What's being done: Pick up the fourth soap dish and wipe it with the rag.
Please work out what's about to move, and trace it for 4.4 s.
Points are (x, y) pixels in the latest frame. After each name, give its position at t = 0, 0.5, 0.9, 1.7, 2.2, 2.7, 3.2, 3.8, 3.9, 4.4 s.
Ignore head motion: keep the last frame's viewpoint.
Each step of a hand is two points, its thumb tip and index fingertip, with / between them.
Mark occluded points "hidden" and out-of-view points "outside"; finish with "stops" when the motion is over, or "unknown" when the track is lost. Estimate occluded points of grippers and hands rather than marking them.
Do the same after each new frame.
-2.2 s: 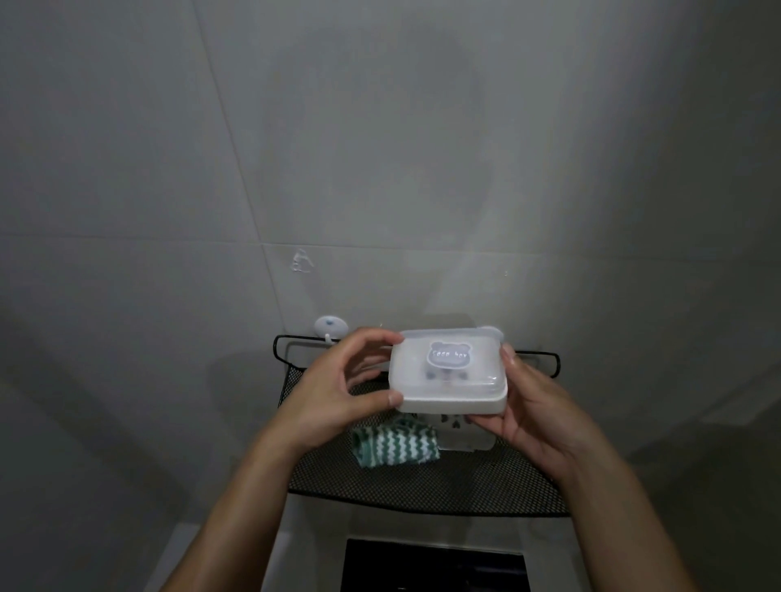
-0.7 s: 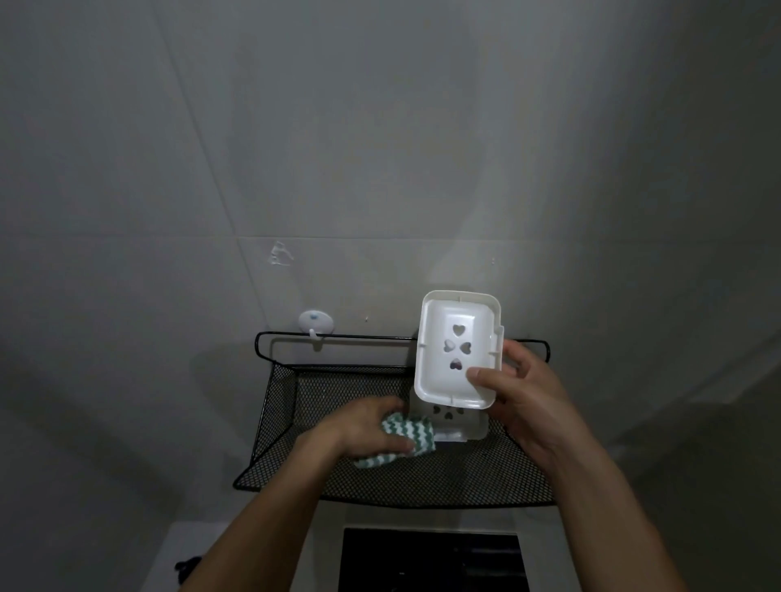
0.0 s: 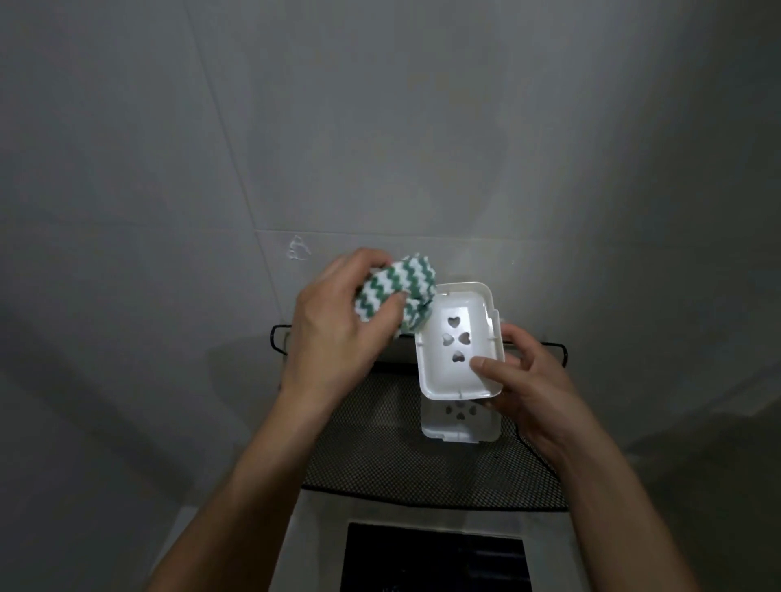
white soap dish with clear hinged lid: (459, 341) (463, 335) (457, 334) (443, 327) (453, 344) (453, 336) (463, 319) (474, 338) stops
green and white zigzag rag: (398, 293) (444, 303) (435, 297) (419, 301) (448, 310) (437, 313) (432, 326) (443, 338) (447, 337) (464, 300)
left hand: (401, 294)/(397, 270) (433, 326)/(441, 277) (417, 322)/(440, 287) (403, 303)/(419, 275) (452, 326)/(482, 304) (441, 314)/(451, 288) (434, 288)/(440, 269) (452, 298)/(456, 271) (456, 295)/(464, 275) (460, 296)/(481, 275)
right hand: (470, 363)/(476, 325) (472, 350)/(477, 309) (475, 359)/(471, 309) (479, 314)/(458, 302) (479, 310)/(449, 306) (476, 307)/(448, 299) (463, 354)/(449, 293) (486, 312)/(449, 302) (489, 306)/(449, 297) (494, 292)/(446, 290)

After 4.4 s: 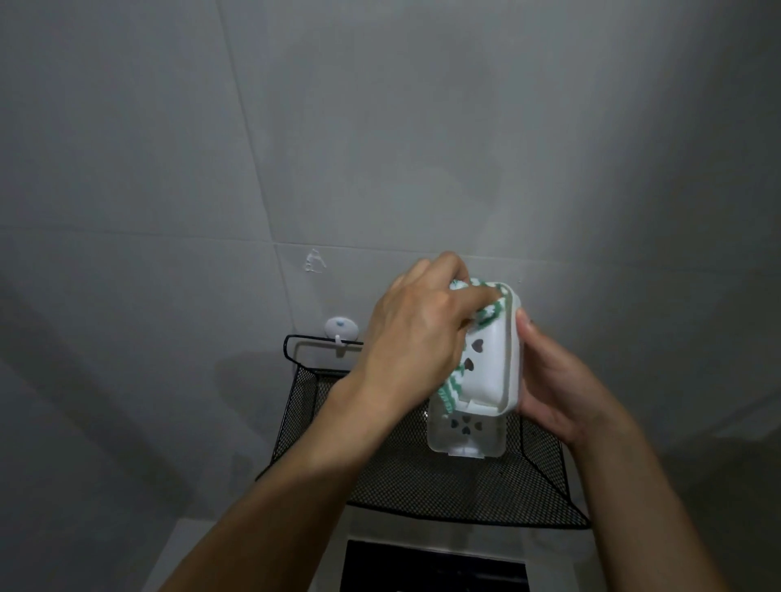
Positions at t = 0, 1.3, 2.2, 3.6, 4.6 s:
white soap dish with clear hinged lid: (483, 350) (474, 339) (514, 372) (441, 377) (504, 378)
green and white zigzag rag: (476, 315) (445, 311) (431, 454) (436, 456) (451, 457)
left hand: (470, 311)/(491, 292) (438, 322)/(459, 296) (437, 415)/(457, 406) (388, 308)/(400, 334) (450, 482)/(451, 426)
right hand: (503, 308)/(456, 305) (501, 305)/(463, 301) (506, 360)/(511, 331) (471, 416)/(491, 325) (546, 403)/(520, 376)

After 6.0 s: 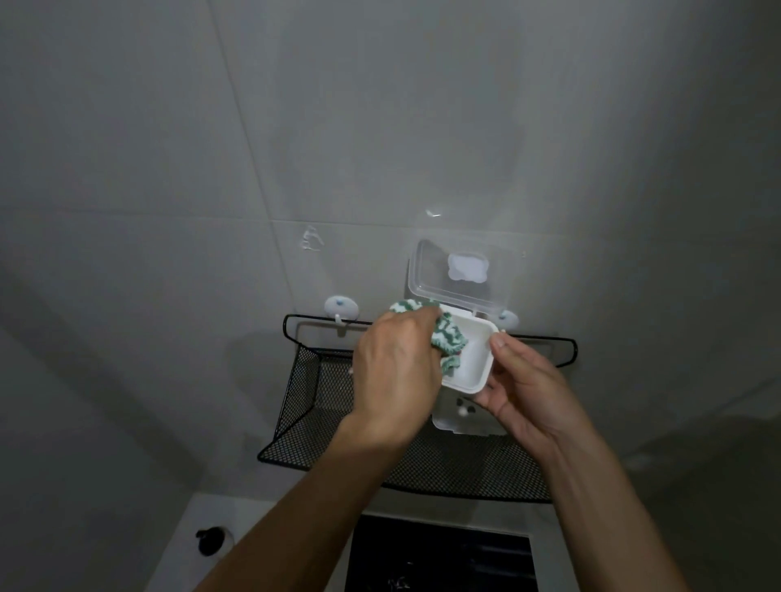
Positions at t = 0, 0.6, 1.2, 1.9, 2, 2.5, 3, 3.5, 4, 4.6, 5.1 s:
white soap dish with clear hinged lid: (465, 338) (460, 306) (463, 326) (453, 343) (455, 346) (470, 362) (453, 379) (460, 295) (468, 302) (478, 302) (465, 297)
green and white zigzag rag: (443, 336) (479, 372) (427, 333) (415, 351) (404, 355) (378, 416) (382, 420) (382, 420) (382, 420) (389, 409) (374, 294)
left hand: (424, 346)/(440, 310) (503, 348)/(496, 337) (419, 350)/(445, 336) (412, 356)/(427, 331) (393, 342)/(407, 315) (367, 373)/(381, 354) (392, 311)/(389, 318) (387, 340)/(396, 347) (395, 400)/(394, 379) (376, 414)/(379, 401) (371, 312)/(374, 298)
right hand: (483, 339)/(462, 330) (498, 324)/(472, 313) (501, 328)/(483, 316) (491, 344)/(474, 335) (497, 343)/(480, 337) (505, 334)/(489, 333) (472, 330)/(462, 341) (489, 361)/(466, 343) (491, 355)/(476, 338) (497, 358)/(480, 347) (490, 353)/(472, 338)

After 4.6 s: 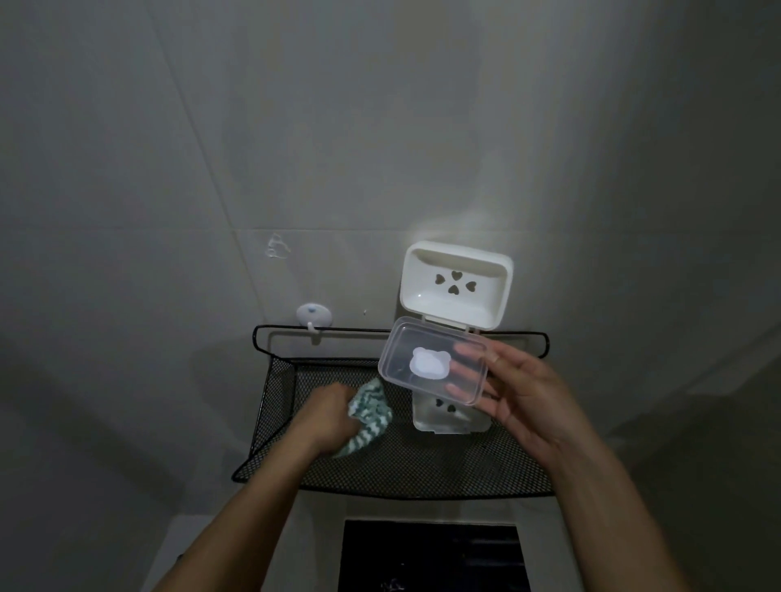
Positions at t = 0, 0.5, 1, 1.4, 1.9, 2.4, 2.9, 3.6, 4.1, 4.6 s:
white soap dish with clear hinged lid: (450, 303) (437, 298) (437, 296) (425, 295) (420, 286) (432, 292) (426, 295) (440, 298) (485, 304) (490, 297)
green and white zigzag rag: (367, 416) (340, 303) (388, 337) (395, 334) (403, 335) (412, 359) (387, 332) (433, 378) (366, 373) (388, 441)
left hand: (355, 421)/(358, 407) (341, 319)/(344, 305) (370, 331)/(378, 292) (395, 352)/(398, 332) (422, 353)/(450, 328) (442, 390)/(450, 375) (394, 345)/(405, 339) (424, 373)/(449, 371) (336, 341)/(353, 331) (349, 421)/(370, 409)
right hand: (471, 357)/(455, 347) (464, 353)/(446, 339) (465, 351)/(445, 340) (458, 348)/(440, 337) (457, 336)/(431, 330) (458, 347)/(437, 343) (453, 351)/(432, 338) (466, 354)/(447, 344) (512, 354)/(493, 343) (515, 352)/(493, 339)

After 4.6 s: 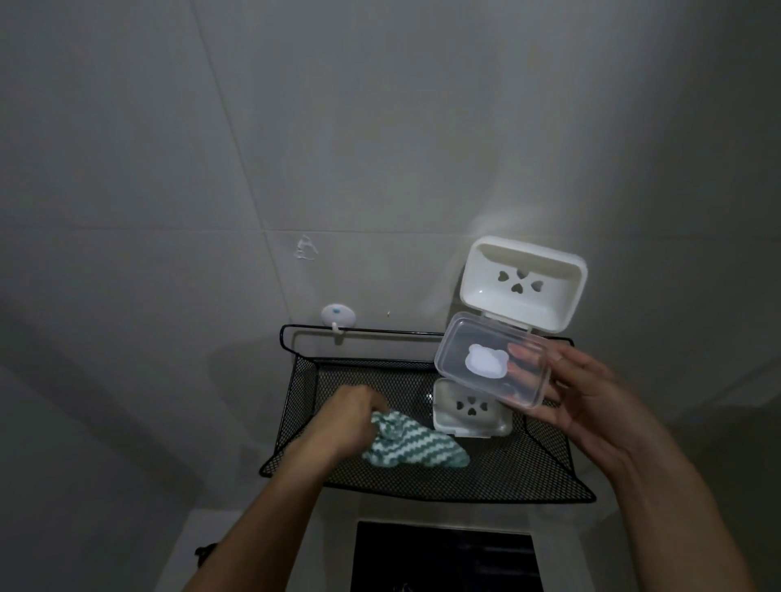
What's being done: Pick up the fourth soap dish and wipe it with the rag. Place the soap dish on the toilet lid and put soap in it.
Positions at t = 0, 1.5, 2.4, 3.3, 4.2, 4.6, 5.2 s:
white soap dish with clear hinged lid: (515, 302) (425, 385) (247, 350) outside hidden hidden hidden
green and white zigzag rag: (409, 442) (379, 427) (379, 427) (379, 427) hidden hidden hidden
left hand: (370, 421)/(390, 410) (359, 307)/(363, 284) (187, 372)/(165, 313) outside unknown
right hand: (540, 356)/(517, 343) (476, 389)/(470, 357) (296, 364)/(290, 292) outside unknown

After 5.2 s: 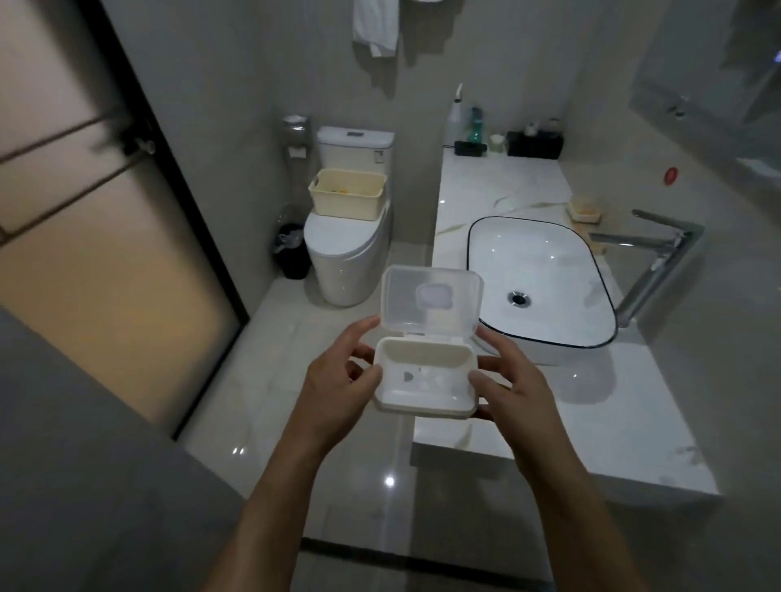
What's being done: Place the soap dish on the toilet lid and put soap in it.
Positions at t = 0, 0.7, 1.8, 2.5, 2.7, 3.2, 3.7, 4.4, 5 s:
white soap dish with clear hinged lid: (427, 363) (348, 225) (331, 160) (328, 155) (331, 165) (342, 215) (346, 230) (344, 221) (344, 221)
left hand: (380, 363)/(380, 315) (319, 226)/(329, 197) (310, 163)/(314, 147) (313, 157)/(317, 145) (317, 163)/(322, 157) (329, 214)/(333, 209) (332, 226)/(337, 223) (332, 191)/(333, 186) (340, 196)/(343, 192)
right hand: (473, 371)/(476, 325) (382, 238)/(384, 208) (350, 165)/(352, 150) (342, 159)/(345, 147) (343, 169)/(349, 159) (351, 217)/(354, 211) (356, 232)/(359, 227) (363, 193)/(365, 187) (357, 194)/(358, 192)

